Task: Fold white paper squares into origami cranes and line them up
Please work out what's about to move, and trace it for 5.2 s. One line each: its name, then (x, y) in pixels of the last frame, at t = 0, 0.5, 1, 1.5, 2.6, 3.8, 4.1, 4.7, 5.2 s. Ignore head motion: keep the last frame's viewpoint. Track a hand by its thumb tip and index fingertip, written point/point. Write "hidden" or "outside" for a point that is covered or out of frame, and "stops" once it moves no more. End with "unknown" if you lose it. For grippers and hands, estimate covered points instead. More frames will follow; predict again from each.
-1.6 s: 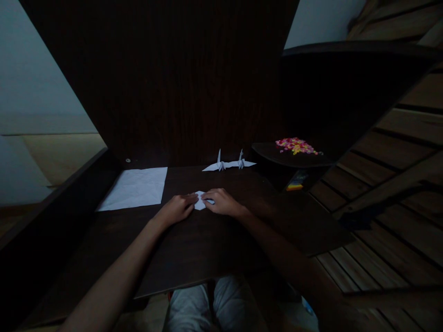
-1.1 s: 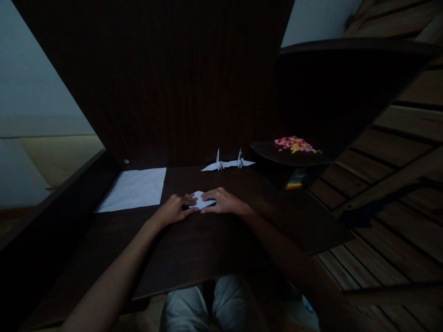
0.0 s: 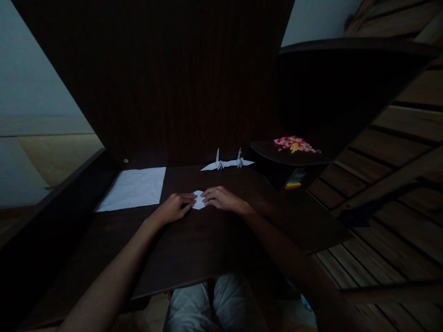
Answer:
left hand: (192, 206)/(199, 205) (196, 210)/(199, 204) (196, 210)/(199, 203) (195, 207)/(201, 202) (194, 198)/(199, 194) (198, 204)/(202, 201) (198, 204)/(202, 202) (197, 202)/(199, 197) (197, 201)/(198, 193)
right hand: (205, 204)/(202, 204) (203, 206)/(199, 203) (202, 209)/(200, 204) (202, 205)/(200, 203) (203, 195)/(198, 195) (202, 195)/(203, 197) (202, 197)/(203, 193) (202, 197)/(199, 190) (203, 197)/(199, 190)

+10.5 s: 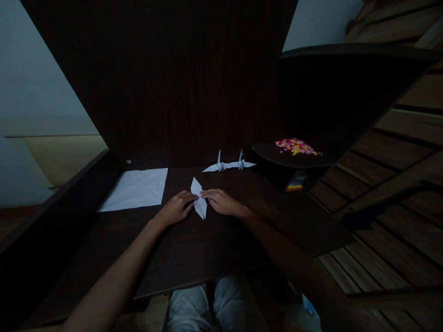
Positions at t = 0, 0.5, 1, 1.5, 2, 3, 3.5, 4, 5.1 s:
left hand: (194, 204)/(201, 199) (191, 201)/(200, 200) (191, 201)/(199, 201) (193, 199)/(196, 199) (193, 200)/(197, 197) (198, 205)/(201, 205) (198, 204)/(201, 202) (194, 194)/(189, 189) (195, 202)/(199, 201)
right hand: (208, 199)/(198, 198) (202, 202)/(197, 200) (203, 202)/(197, 201) (201, 208)/(196, 205) (201, 206)/(196, 207) (200, 205)/(197, 202) (201, 202)/(198, 201) (202, 194)/(209, 173) (203, 205)/(197, 201)

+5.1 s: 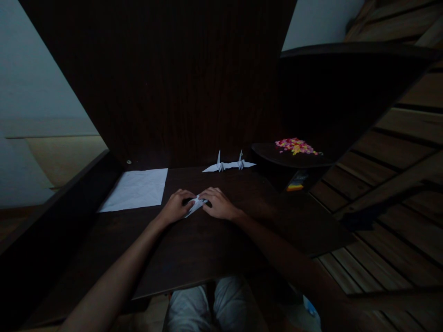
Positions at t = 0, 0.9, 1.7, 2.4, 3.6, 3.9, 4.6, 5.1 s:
left hand: (194, 202)/(199, 201) (197, 206)/(202, 199) (192, 205)/(199, 203) (193, 204)/(198, 202) (196, 200)/(197, 190) stops

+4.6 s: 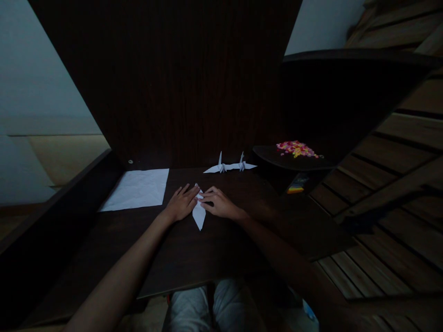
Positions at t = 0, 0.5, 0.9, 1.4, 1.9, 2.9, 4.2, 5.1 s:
left hand: (197, 199)/(200, 189) (197, 199)/(200, 188) (196, 198)/(200, 189) (195, 200)/(198, 199) (193, 212)/(197, 202) (196, 201)/(195, 203) (195, 201)/(194, 184) (195, 199)/(197, 197)
right hand: (201, 205)/(197, 201) (201, 206)/(194, 202) (203, 208)/(195, 204) (205, 210)/(196, 204) (203, 207)/(196, 204) (202, 201)/(199, 195) (202, 202)/(198, 189) (202, 201)/(196, 198)

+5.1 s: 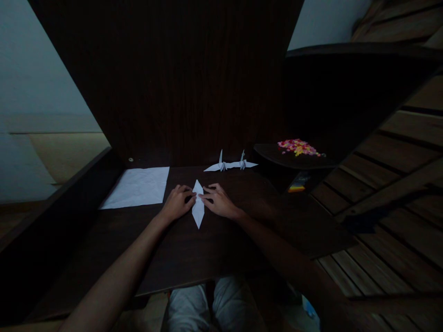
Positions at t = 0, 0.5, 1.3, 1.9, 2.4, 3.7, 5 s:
left hand: (195, 197)/(197, 196) (195, 198)/(197, 196) (193, 202)/(197, 199) (196, 199)/(201, 195) (198, 199)/(203, 197) (202, 203)/(207, 197) (200, 192)/(197, 191)
right hand: (202, 200)/(197, 197) (202, 199)/(198, 195) (201, 199)/(199, 199) (201, 197)/(198, 185) (203, 194)/(201, 189) (203, 195)/(205, 188) (203, 194)/(199, 186)

